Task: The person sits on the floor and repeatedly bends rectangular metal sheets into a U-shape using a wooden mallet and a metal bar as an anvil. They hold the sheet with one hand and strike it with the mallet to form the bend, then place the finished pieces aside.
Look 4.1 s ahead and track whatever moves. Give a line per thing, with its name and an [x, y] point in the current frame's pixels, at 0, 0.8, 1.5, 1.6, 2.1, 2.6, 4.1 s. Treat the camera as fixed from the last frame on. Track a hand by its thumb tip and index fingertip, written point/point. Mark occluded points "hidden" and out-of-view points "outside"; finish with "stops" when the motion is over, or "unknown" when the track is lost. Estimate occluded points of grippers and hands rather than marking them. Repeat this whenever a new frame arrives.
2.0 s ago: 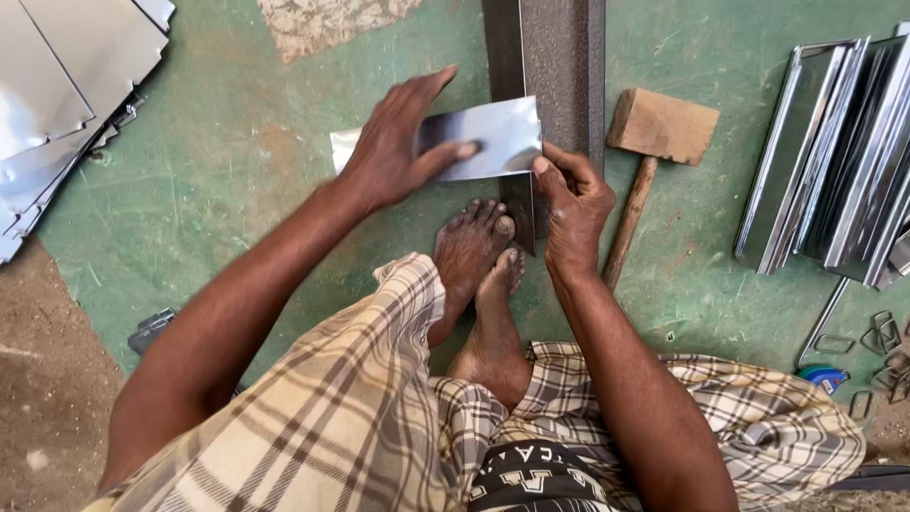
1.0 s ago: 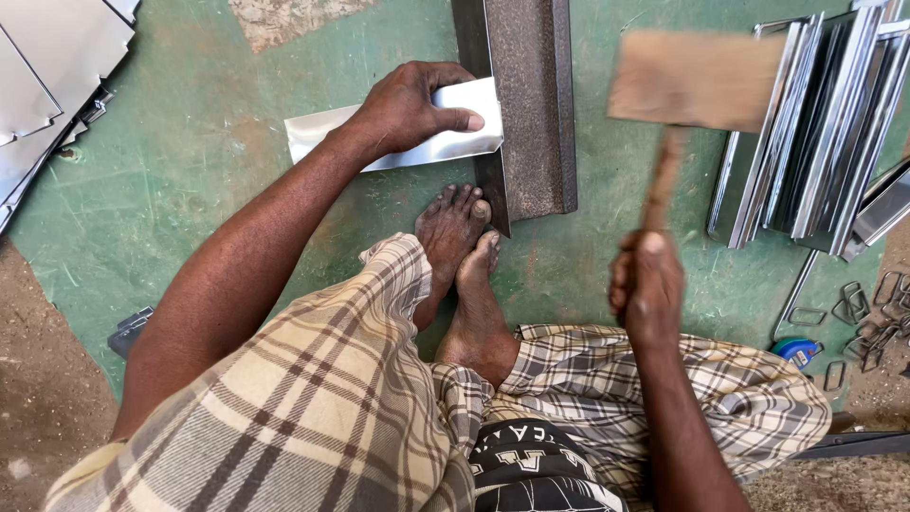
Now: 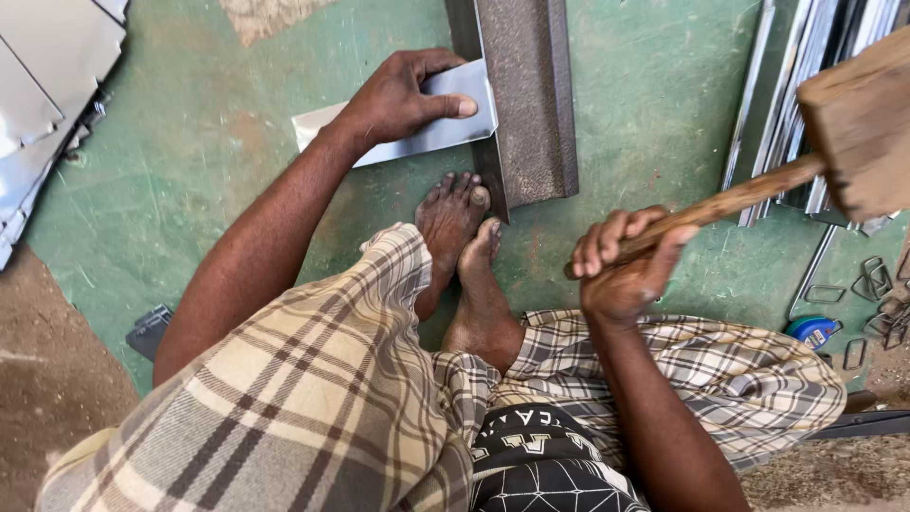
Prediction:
wooden mallet: [842, 145] [600, 108] [682, 131] [712, 148] [647, 110] [636, 121] [636, 121]
shiny rectangular metal sheet: [401, 121] [403, 117] [404, 116] [404, 117] [399, 118] hidden [407, 141]
left hand: [473, 115]/[468, 79] [475, 112]/[472, 75] [478, 114]/[473, 74] [479, 115]/[476, 74] [482, 113]/[468, 80] [239, 68]/[232, 14] [333, 185]/[309, 125]
right hand: [663, 226]/[615, 234] [600, 211]/[577, 245] [615, 246]/[588, 250] [608, 249]/[592, 240] [620, 205]/[613, 220] [588, 159]/[595, 139] [513, 132]/[516, 104]

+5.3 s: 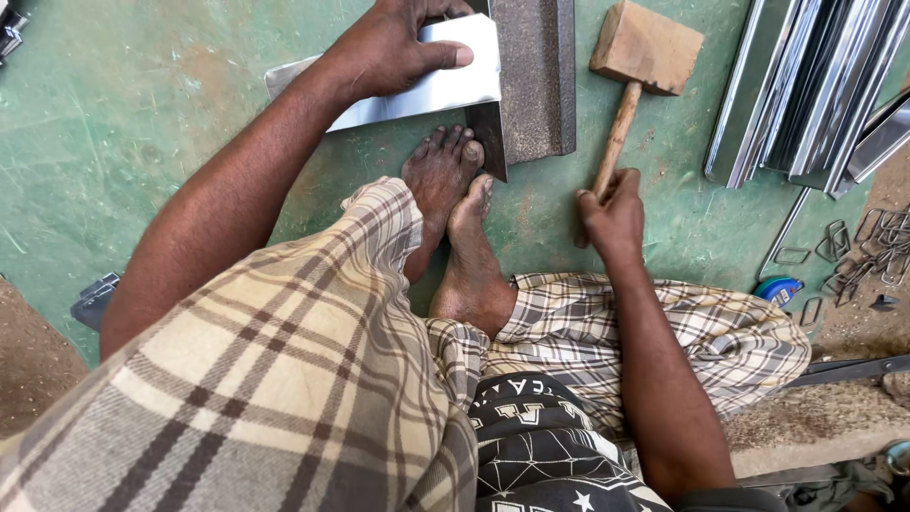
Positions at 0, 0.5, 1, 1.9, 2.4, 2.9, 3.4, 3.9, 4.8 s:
wooden mallet: [640, 67] [580, 71] [578, 75] [801, 72] [793, 88] [673, 39] [814, 103] [621, 71] [586, 42]
shiny rectangular metal sheet: [387, 80] [387, 83] [386, 80] [391, 78] [392, 79] [388, 80] [393, 81] [392, 74] outside
left hand: [471, 59]/[466, 14] [469, 69]/[464, 18] [468, 68]/[460, 21] [474, 67]/[467, 25] [475, 66]/[474, 25] [477, 72]/[476, 27] [478, 72]/[478, 36] [394, 84]/[367, 44] outside
right hand: [590, 194]/[611, 185] [573, 202]/[550, 227] [580, 205]/[554, 230] [664, 210]/[627, 211] [659, 200]/[606, 205] [634, 168]/[587, 197] [654, 226]/[610, 219] [607, 182]/[576, 215] [573, 184]/[553, 208]

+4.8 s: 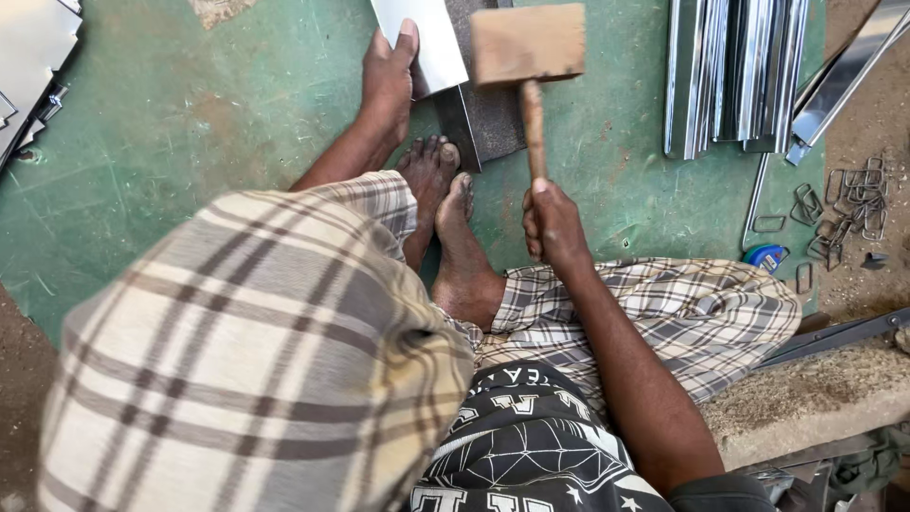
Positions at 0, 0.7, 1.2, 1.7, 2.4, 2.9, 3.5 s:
wooden mallet: [529, 63] [566, 53] [516, 75] [784, 229] [623, 49] [623, 74] [536, 19]
shiny rectangular metal sheet: [419, 31] [417, 57] [417, 60] [419, 60] [419, 50] [420, 39] [431, 53]
left hand: [411, 10]/[414, 4] [433, 72]/[412, 43] [428, 72]/[407, 42] [430, 72]/[414, 44] [432, 66]/[415, 36] [435, 63]/[423, 33] [459, 110]/[448, 74]
right hand: [540, 184]/[528, 209] [554, 180]/[543, 204] [534, 196]/[526, 220] [666, 256]/[646, 218] [599, 170]/[566, 198] [575, 196]/[556, 213] [556, 128]/[558, 161]

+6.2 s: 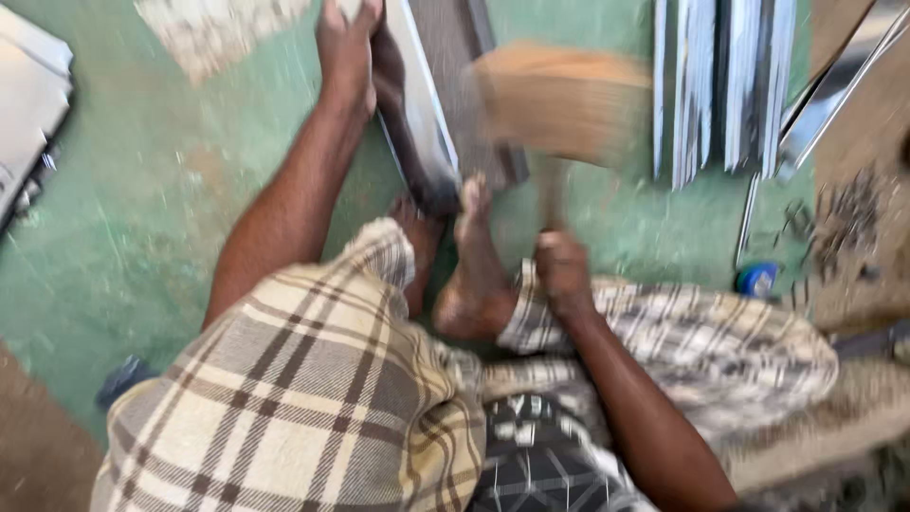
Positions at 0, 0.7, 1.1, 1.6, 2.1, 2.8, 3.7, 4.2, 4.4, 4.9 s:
wooden mallet: [557, 117] outside [539, 17] outside [641, 58] [568, 79] [743, 122] [523, 156] [684, 127] [693, 49]
shiny rectangular metal sheet: hidden [404, 94] [407, 93] [406, 94] [407, 92] [407, 74] [412, 84] [412, 77] [411, 83] [416, 91]
right hand: [567, 233]/[548, 254] [564, 131]/[537, 166] [550, 91]/[527, 124] [583, 134]/[540, 148] [590, 182]/[558, 212] [569, 181]/[541, 216] [633, 230]/[587, 242] [558, 249]/[541, 289] [635, 229]/[590, 247] [600, 155]/[556, 176]

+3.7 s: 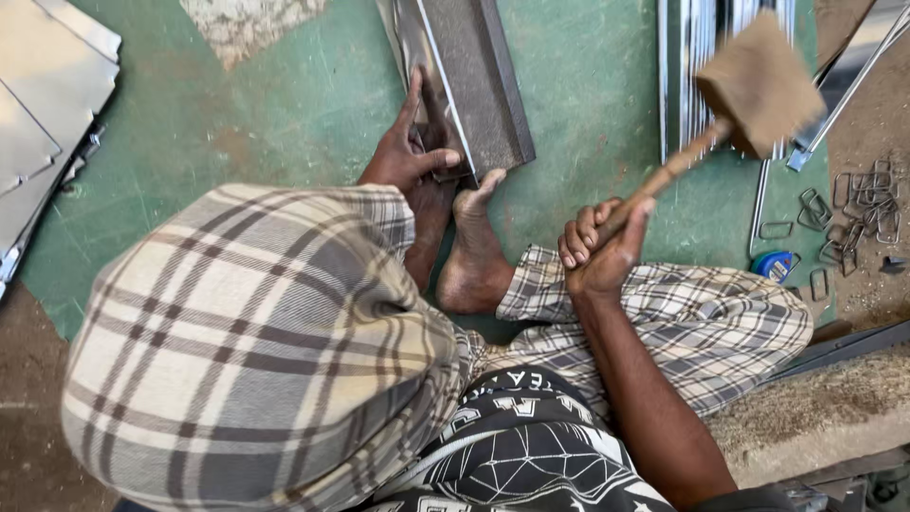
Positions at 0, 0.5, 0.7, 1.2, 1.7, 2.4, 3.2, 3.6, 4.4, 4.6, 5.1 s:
wooden mallet: [745, 102] [532, 146] [687, 111] [693, 33] [496, 13] [668, 69] [629, 87] [599, 59] [570, 107] [688, 45] [614, 69]
left hand: [457, 162]/[414, 72] [457, 159]/[413, 66] [456, 160]/[410, 69] [458, 167]/[414, 79] [456, 176]/[411, 86] [451, 175]/[402, 85] [435, 120]/[377, 40] [435, 123]/[380, 49] [424, 109]/[424, 98] [427, 108]/[425, 99] [432, 103]/[432, 94]
right hand: [640, 214]/[595, 228] [565, 237]/[550, 277] [642, 213]/[598, 233] [605, 140]/[563, 163] [520, 93]/[514, 136] [643, 171]/[602, 201] [594, 192]/[558, 220] [565, 138]/[534, 168] [579, 200]/[559, 232] [640, 194]/[612, 209] [582, 211]/[568, 225]

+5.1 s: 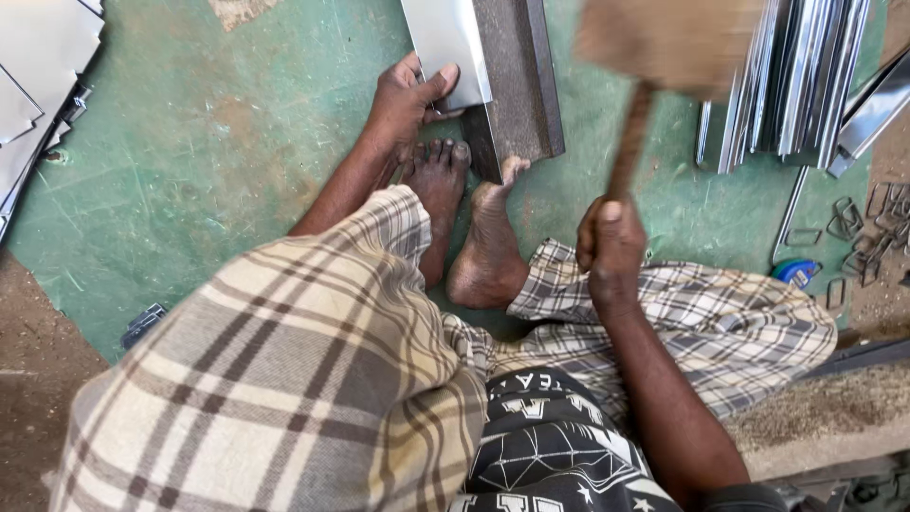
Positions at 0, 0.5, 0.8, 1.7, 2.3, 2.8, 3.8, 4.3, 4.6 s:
wooden mallet: [661, 50] [589, 47] [555, 40] [541, 42] outside outside [577, 0] outside outside
shiny rectangular metal sheet: [446, 40] [444, 11] [448, 21] [447, 42] [447, 54] [445, 51] [448, 48] [446, 58] [449, 59]
left hand: [451, 72]/[451, 60] [457, 52]/[455, 43] [473, 67]/[470, 50] unknown
right hand: [607, 208]/[589, 218] [585, 188]/[580, 216] [591, 153]/[597, 187] [565, 168]/[568, 193] [695, 93]/[641, 94] [621, 106]/[595, 134] [572, 163]/[559, 192] [611, 80]/[580, 110] [605, 66]/[573, 106]

